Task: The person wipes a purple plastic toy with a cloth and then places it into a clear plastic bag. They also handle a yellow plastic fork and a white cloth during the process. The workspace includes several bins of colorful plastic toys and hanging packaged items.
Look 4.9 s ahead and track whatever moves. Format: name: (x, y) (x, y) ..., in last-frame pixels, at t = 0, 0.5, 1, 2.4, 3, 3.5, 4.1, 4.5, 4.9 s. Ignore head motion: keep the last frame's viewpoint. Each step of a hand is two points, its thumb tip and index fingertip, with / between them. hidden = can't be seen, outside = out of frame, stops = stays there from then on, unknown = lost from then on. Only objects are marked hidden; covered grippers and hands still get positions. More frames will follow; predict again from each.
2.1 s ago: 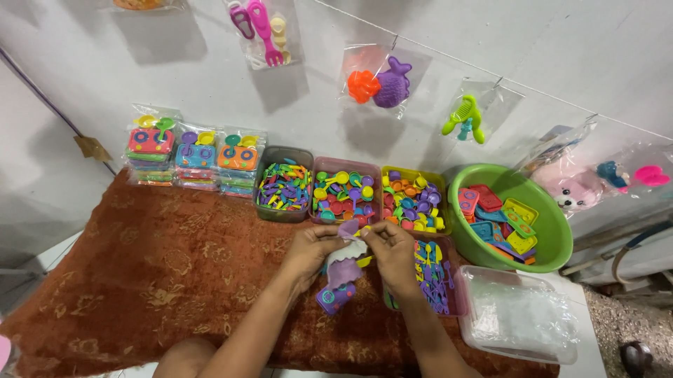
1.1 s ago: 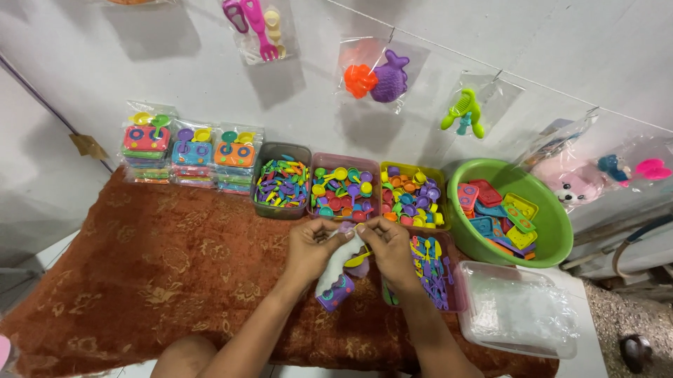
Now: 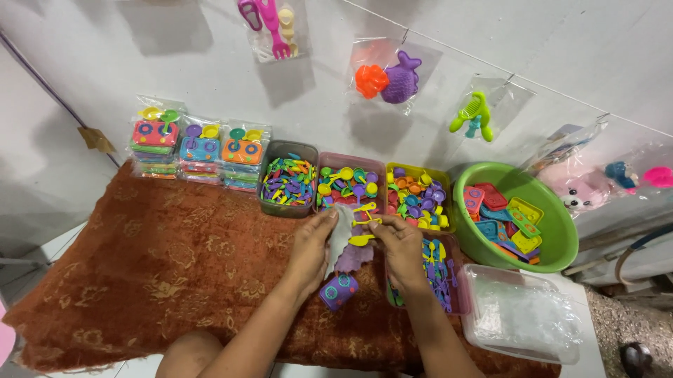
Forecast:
yellow toy fork and cutlery set: (364, 225) (358, 230) (355, 232) (357, 238) (354, 231) (360, 231) (357, 236) (356, 232) (359, 230)
left hand: (335, 213)/(342, 210) (348, 225)/(341, 219) (342, 223)/(333, 211) (358, 240)/(352, 229) (353, 230)/(345, 220) (351, 232)/(345, 220) (355, 231)/(342, 223) (350, 225)/(340, 221) (341, 221)/(342, 221)
right hand: (374, 225)/(372, 216) (366, 229)/(366, 220) (363, 235)/(366, 220) (363, 232)/(360, 224) (367, 229)/(366, 218) (375, 225)/(376, 217) (369, 228)/(370, 220) (366, 229)/(367, 219) (363, 232)/(364, 222)

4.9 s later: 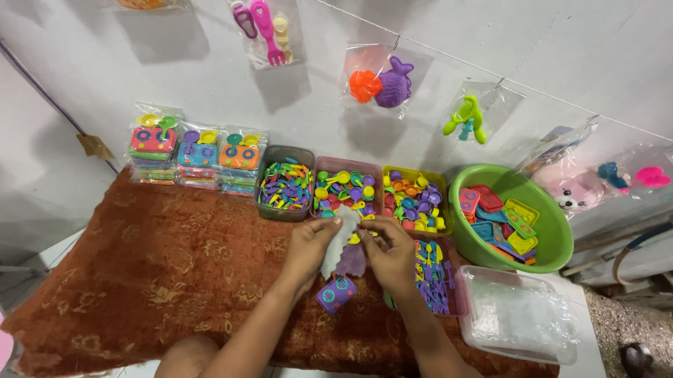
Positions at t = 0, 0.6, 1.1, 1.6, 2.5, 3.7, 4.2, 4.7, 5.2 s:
purple and white cloth: (343, 244) (343, 242) (337, 237) (334, 243) (287, 216) (215, 239) (226, 280) stops
yellow toy fork and cutlery set: (356, 231) (356, 223) (353, 215) (346, 218) (337, 281) stops
clear plastic bag: hidden hidden hidden hidden hidden hidden (520, 306) (488, 295) (396, 275)
left hand: (338, 223)/(340, 223) (351, 238)/(345, 233) (355, 237)/(346, 234) (331, 221)/(338, 235) (267, 205)/(270, 208) (211, 226)/(213, 222) (276, 243)/(236, 206) (376, 285)/(370, 250) (385, 273)/(384, 264)
right hand: (360, 234)/(361, 224) (359, 233)/(361, 221) (360, 236)/(355, 221) (355, 237)/(357, 221) (343, 289)/(340, 279) (497, 288)/(492, 288) (517, 268)/(513, 298) (487, 270)/(493, 269) (403, 257)/(416, 235)

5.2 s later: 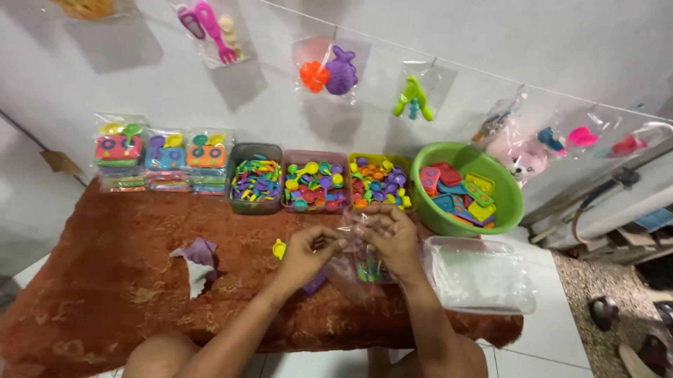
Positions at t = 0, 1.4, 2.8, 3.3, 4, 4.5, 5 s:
purple toy stove: (317, 280) (313, 276) (351, 199) (334, 210) (333, 191) (327, 209) (336, 215)
clear plastic bag: (352, 247) (295, 198) (327, 238) (329, 248) stops
left hand: (342, 246)/(341, 238) (291, 203)/(295, 197) (325, 236)/(323, 227) (331, 242)/(329, 235) (333, 241)/(331, 232) stops
right hand: (356, 230)/(368, 210) (318, 275)/(318, 257) (368, 194)/(375, 180) (350, 204)/(354, 190) (347, 203)/(361, 200) (344, 213)/(350, 208) (355, 211)/(352, 204)

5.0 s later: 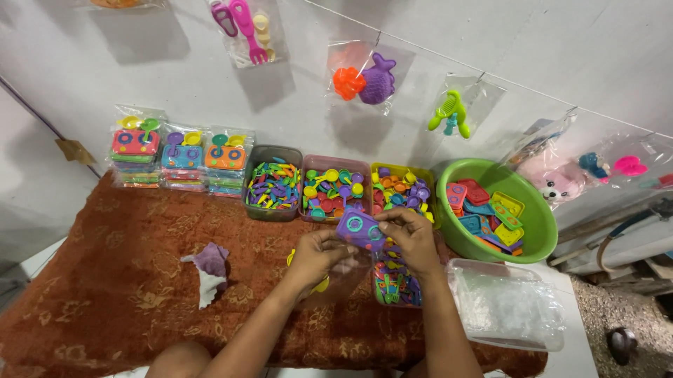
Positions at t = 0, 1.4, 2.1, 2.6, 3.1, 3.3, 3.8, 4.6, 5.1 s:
purple toy stove: (362, 230) (356, 241) (352, 259) (345, 248) (342, 249) (338, 245) (358, 243) (361, 261) (366, 255)
clear plastic bag: (352, 262) (353, 260) (352, 260) (347, 261) (344, 248) (343, 242) (357, 233) (375, 239) (377, 237)
left hand: (354, 250)/(350, 241) (346, 232)/(348, 235) (341, 231)/(345, 238) (334, 224)/(332, 229) (342, 231)/(335, 220) (343, 230)/(336, 220) (362, 271)/(358, 240) (357, 278)/(358, 259) (359, 266)/(358, 258)
right hand: (379, 225)/(377, 217) (361, 240)/(362, 226) (357, 232)/(360, 244) (355, 232)/(356, 218) (356, 234)/(357, 230) (349, 241)/(350, 224) (366, 226)/(365, 231) (398, 222)/(394, 225) (388, 224)/(385, 228)

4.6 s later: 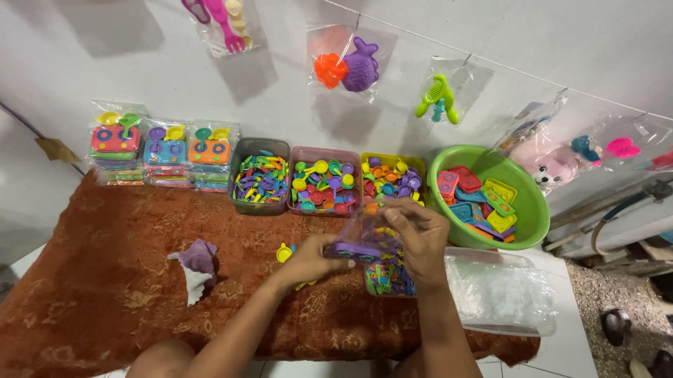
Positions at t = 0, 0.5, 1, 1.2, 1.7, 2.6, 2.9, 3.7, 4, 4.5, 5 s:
purple toy stove: (353, 252) (357, 246) (367, 262) (364, 260) (361, 261) (361, 264) (359, 253) (310, 286) (290, 252) (270, 260) (284, 260)
clear plastic bag: (367, 230) (368, 227) (377, 229) (371, 227) (384, 227) (381, 218) (382, 213) (321, 217) (288, 208) (272, 213) (289, 218)
left hand: (350, 269)/(351, 251) (351, 257)/(351, 249) (355, 263)/(356, 260) (347, 255)/(352, 251) (354, 266)/(359, 256) (352, 255)/(357, 255) (356, 251)/(346, 229) (315, 223)/(320, 202) (290, 205)/(288, 193) (275, 197)/(283, 184) (287, 205)/(296, 196)
right hand: (388, 211)/(384, 215) (377, 214)/(374, 218) (387, 205)/(384, 209) (391, 204)/(388, 210) (410, 198)/(402, 206) (419, 190)/(404, 193) (409, 191)/(403, 196) (334, 224)/(331, 217) (330, 248)/(330, 245) (318, 276)/(318, 272) (303, 262)/(301, 253)

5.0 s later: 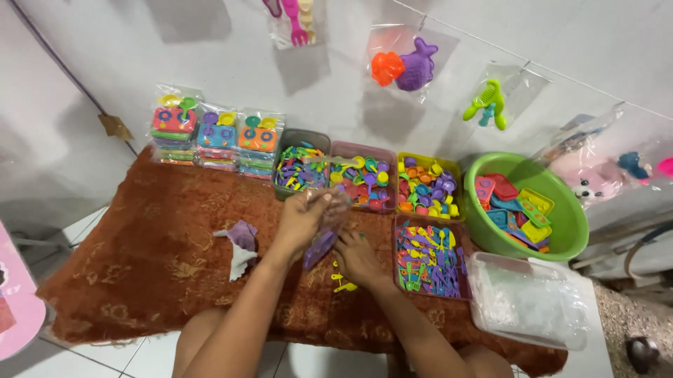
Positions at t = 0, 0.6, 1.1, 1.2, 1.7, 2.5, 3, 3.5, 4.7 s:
purple toy stove: (320, 248) (331, 262) (342, 281) (342, 281) (345, 281) (358, 283) (361, 281) (364, 269) (375, 277)
clear plastic bag: (327, 208) (346, 218) (367, 238) (368, 237) (370, 240) (377, 241) (373, 243) (385, 230) (407, 229)
pair of small blue toy utensils: hidden hidden (412, 190) (401, 200) (386, 206) (381, 223) (379, 219) (393, 211) (423, 197)
left hand: (327, 195)/(336, 187) (346, 208)/(352, 202) (373, 234)/(381, 233) (374, 236)/(382, 233) (374, 239)/(384, 233) (375, 238)/(381, 232) (371, 231)/(382, 228) (383, 256)/(388, 239) (378, 269)/(393, 263)
right hand: (332, 253)/(330, 244) (367, 223)/(366, 214) (416, 204)/(420, 198) (409, 207)/(413, 199) (396, 208)/(395, 202) (399, 207)/(402, 185) (366, 240)/(369, 202) (406, 203)/(393, 205) (434, 193)/(422, 185)

